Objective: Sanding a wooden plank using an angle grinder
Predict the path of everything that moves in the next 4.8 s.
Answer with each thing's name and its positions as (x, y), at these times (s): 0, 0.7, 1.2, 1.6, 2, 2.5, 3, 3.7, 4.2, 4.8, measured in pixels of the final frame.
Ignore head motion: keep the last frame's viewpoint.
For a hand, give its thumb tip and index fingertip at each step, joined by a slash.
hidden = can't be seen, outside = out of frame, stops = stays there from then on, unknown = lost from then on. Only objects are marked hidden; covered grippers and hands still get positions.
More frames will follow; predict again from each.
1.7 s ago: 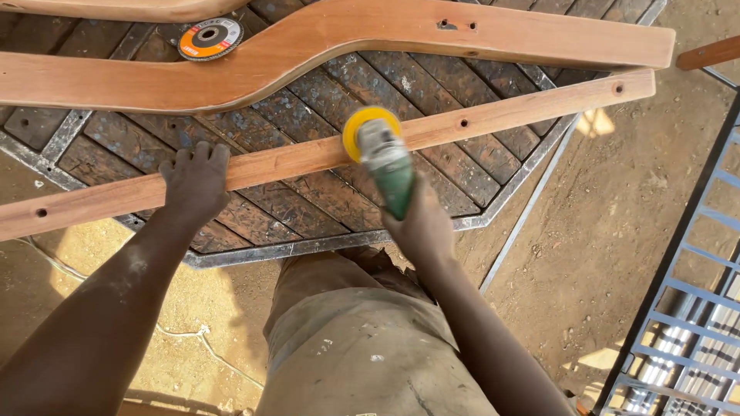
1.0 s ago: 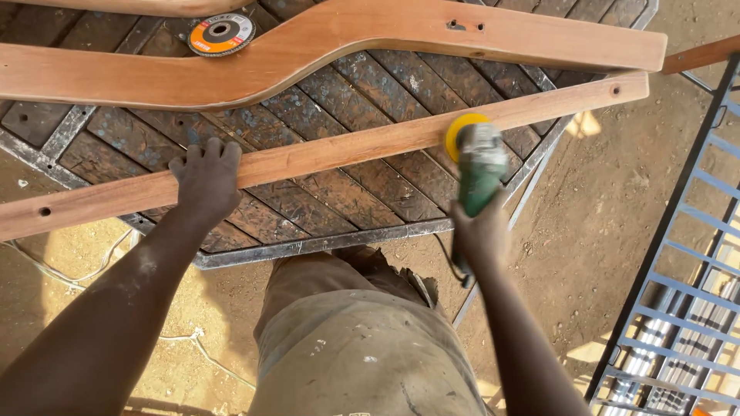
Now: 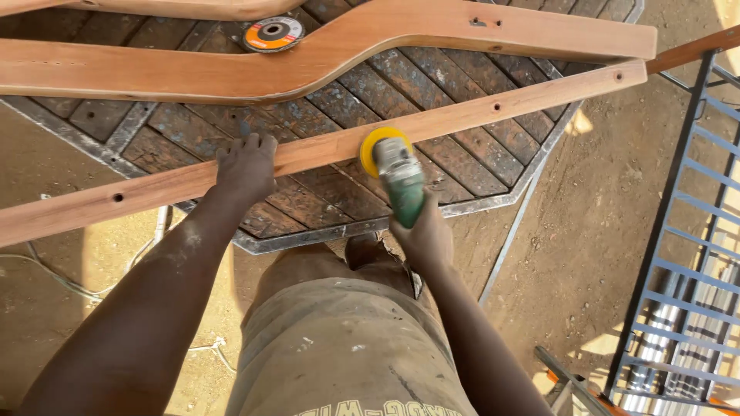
green angle grinder: (404, 188) (437, 190) (366, 174) (433, 177) (326, 187) (517, 151) (589, 123) (633, 111) (526, 142) (572, 131)
long straight narrow wooden plank: (318, 151) (320, 149) (317, 150) (322, 151) (325, 150) (333, 149) (336, 144) (346, 142) (357, 138) (334, 151)
yellow-backed flap disc: (385, 151) (430, 149) (341, 139) (420, 133) (296, 154) (499, 110) (576, 84) (620, 77) (505, 110) (553, 97)
left hand: (274, 179)/(271, 148) (183, 184)/(182, 169) (188, 187)/(183, 171) (192, 187)/(184, 171) (187, 186)/(182, 170) (297, 175)/(283, 145) (429, 127)/(432, 103) (424, 136)/(428, 111) (429, 138)/(428, 111) (426, 147)/(428, 118)
right hand: (390, 219)/(420, 195) (406, 204)/(442, 204) (350, 209)/(385, 189) (406, 196)/(443, 186) (327, 222)/(350, 183) (498, 170)/(532, 157) (567, 139)/(596, 132) (607, 129)/(640, 123) (523, 169)/(542, 138) (556, 156)/(583, 142)

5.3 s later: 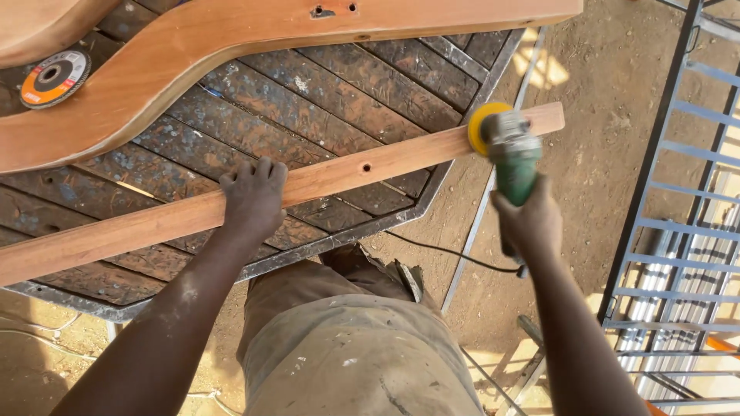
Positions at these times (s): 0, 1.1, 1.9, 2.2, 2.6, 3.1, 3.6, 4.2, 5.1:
green angle grinder: (516, 173) (606, 142) (589, 155) (511, 170) (510, 165) (436, 172) (497, 172) (247, 244) (267, 263)
long straight narrow wooden plank: (162, 222) (200, 205) (208, 204) (204, 209) (196, 214) (158, 229) (145, 233) (126, 237) (149, 229)
yellow-backed flap disc: (494, 129) (587, 102) (582, 109) (498, 129) (490, 125) (417, 133) (477, 130) (216, 200) (244, 212)
left hand: (283, 209)/(280, 179) (347, 188)/(351, 152) (352, 183)/(353, 150) (349, 187)/(351, 154) (347, 189)/(345, 155) (294, 211)/(286, 169) (178, 230)/(175, 211) (130, 260)/(121, 216) outside
right hand: (493, 197)/(527, 183) (576, 153)/(613, 152) (562, 174)/(599, 162) (490, 203)/(525, 184) (493, 197)/(526, 178) (427, 211)/(453, 183) (471, 201)/(511, 189) (235, 283)/(271, 242) (237, 291)/(282, 272)

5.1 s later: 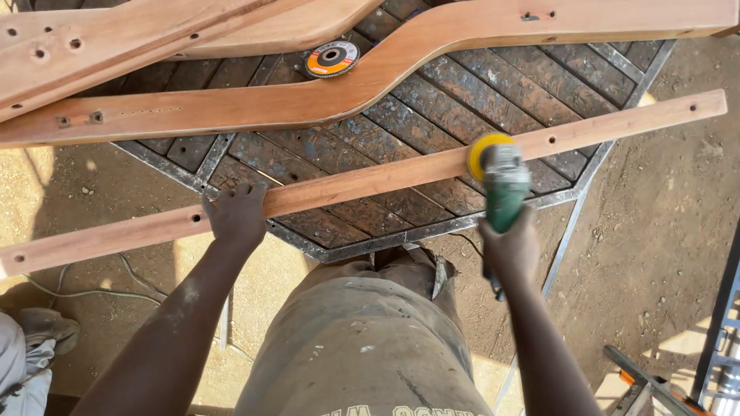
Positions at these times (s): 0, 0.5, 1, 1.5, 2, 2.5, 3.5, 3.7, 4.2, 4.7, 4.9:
green angle grinder: (504, 201) (425, 197) (524, 258) (469, 207) (400, 202) (387, 183) (388, 197) (371, 207) (486, 255) (481, 258) (480, 251)
long straight narrow wooden plank: (379, 179) (381, 179) (371, 178) (345, 188) (345, 188) (345, 188) (359, 183) (361, 183) (379, 178) (389, 175) (387, 177)
yellow-backed flap disc: (491, 157) (399, 162) (432, 153) (475, 140) (385, 128) (405, 100) (355, 146) (333, 167) (464, 205) (471, 218) (467, 216)
left hand: (258, 217)/(262, 189) (232, 228)/(225, 195) (267, 215)/(259, 180) (416, 281)/(424, 229) (360, 271)/(367, 245) (376, 260)/(362, 221) (241, 225)/(211, 199) (254, 225)/(214, 197) (259, 224)/(227, 192) (260, 223)/(238, 189) (260, 223)/(236, 191)
right hand: (476, 224)/(512, 212) (416, 228)/(447, 203) (546, 213)/(530, 223) (474, 207)/(456, 208) (408, 204)/(386, 203) (386, 198)/(366, 195) (365, 218)/(396, 208) (355, 237)/(387, 208) (464, 277)/(502, 258) (460, 276)/(496, 265) (460, 270)/(494, 259)

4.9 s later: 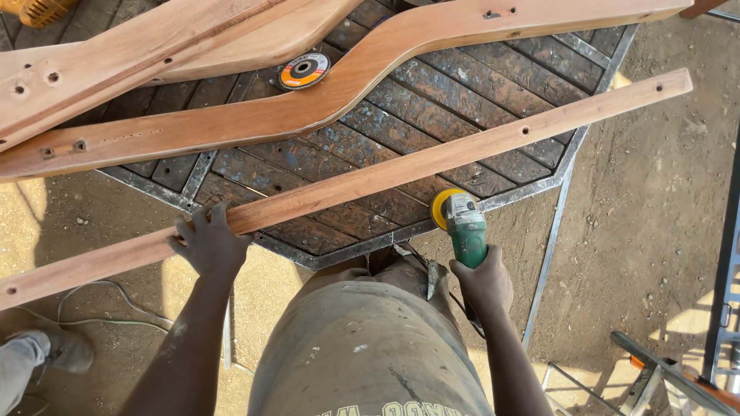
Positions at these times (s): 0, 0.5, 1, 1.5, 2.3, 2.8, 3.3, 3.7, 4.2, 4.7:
green angle grinder: (468, 243) (462, 241) (459, 240) (453, 241) (525, 214) (348, 232) (331, 241) (301, 263) (279, 265) (303, 263)
yellow-backed flap disc: (452, 209) (441, 210) (437, 211) (429, 210) (604, 117) (386, 116) (401, 151) (337, 174) (315, 184) (328, 175)
small metal lock nut: hidden hidden hidden hidden (599, 116) (385, 116) (402, 151) (339, 174) hidden hidden
left hand: (250, 235)/(224, 205) (247, 236)/(225, 206) (246, 235)/(224, 206) (245, 234)/(223, 207) (386, 185)/(375, 154) (383, 188)/(369, 136) (360, 207)/(365, 156) (322, 222)/(320, 186) (302, 225)/(284, 175) (327, 223)/(323, 173)
right hand: (449, 263)/(483, 250) (444, 261)/(475, 250) (439, 259)/(471, 248) (433, 260)/(463, 251) (535, 235)/(509, 186) (346, 241)/(319, 229) (311, 279)/(311, 270) (356, 223)/(359, 205) (290, 218)/(291, 147) (282, 190)/(311, 131)

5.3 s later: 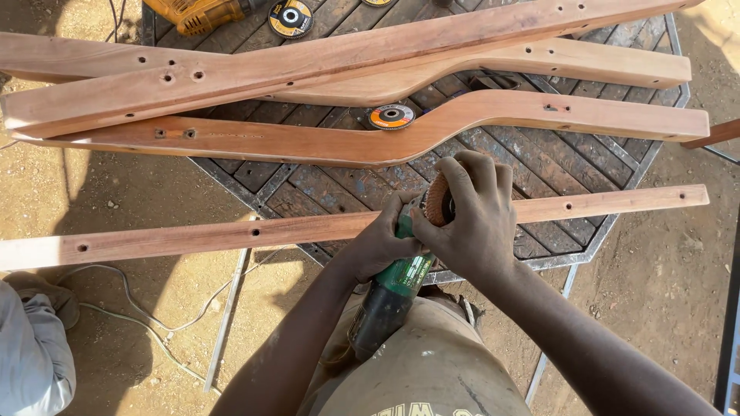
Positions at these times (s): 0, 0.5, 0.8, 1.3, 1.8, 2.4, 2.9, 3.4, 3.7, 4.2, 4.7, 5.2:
green angle grinder: (399, 277) (399, 288) (394, 276) (397, 275) (392, 271) (379, 268) (377, 262) (373, 240) (368, 235) (346, 214) (348, 208) (344, 214)
yellow-backed flap disc: (439, 200) (457, 221) (441, 204) (445, 208) (444, 204) (441, 205) (436, 205) (427, 192) (415, 189) (363, 58) outside hidden
orange and white labelled flap disc: (392, 116) (392, 116) (392, 116) (392, 116) (392, 116) (392, 116) (392, 116) (392, 116) (392, 116) (392, 116) (391, 113) (393, 134)
small metal lock nut: hidden (463, 222) (448, 202) (459, 206) (451, 203) (442, 203) (438, 197) (478, 166) (445, 131) (403, 87) hidden hidden
left hand: (426, 242)/(425, 197) (426, 258)/(435, 217) (425, 248)/(421, 209) (436, 246)/(430, 214) (433, 244)/(425, 211) (417, 237)/(413, 208) (411, 233)/(411, 204) (407, 213)/(406, 181) (397, 198)/(389, 171) (364, 181)/(358, 171) (361, 179)/(358, 170) (365, 184)/(360, 176)
right hand: (414, 211)/(437, 164) (435, 254)/(429, 196) (434, 211)/(466, 196) (455, 225)/(458, 233) (442, 219)/(462, 197) (446, 211)/(440, 212) (421, 208)/(443, 183) (482, 160)/(470, 149) (430, 164)/(426, 168) (392, 93)/(396, 80) (399, 124)/(394, 110) (406, 159)/(397, 134)

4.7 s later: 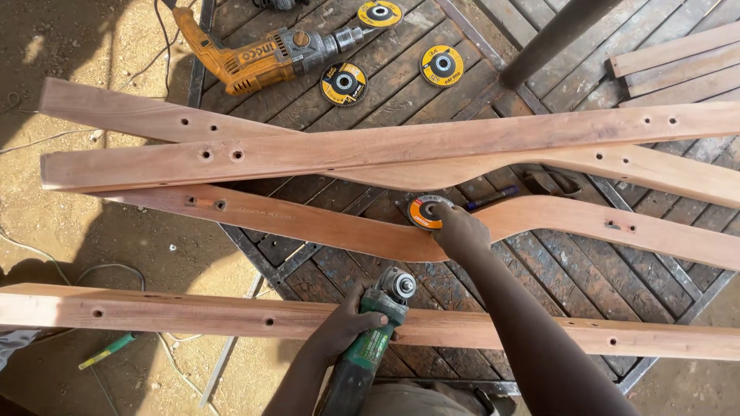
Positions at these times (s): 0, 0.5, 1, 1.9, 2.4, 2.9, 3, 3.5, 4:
green angle grinder: (368, 344) (362, 359) (372, 374) (356, 383) (355, 382) stops
orange and white labelled flap disc: (431, 211) (430, 238) (433, 247) (432, 246) (434, 245) (448, 235) (444, 230) (445, 234) (429, 271)
left hand: (387, 320)/(385, 289) (390, 334)/(387, 303) (399, 350)/(399, 312) (390, 379)/(402, 320) (389, 375)/(400, 318) (389, 373)/(401, 318) (389, 372)/(401, 317) (390, 373)/(401, 319) (384, 366)/(395, 315)
right hand: (438, 234)/(436, 213) (439, 274)/(434, 244) (435, 311)/(438, 309) (443, 287)/(437, 256) (436, 283)/(435, 252) (456, 256)/(450, 244) (463, 253)/(454, 244) (462, 258)/(453, 254) (455, 287)/(446, 283)

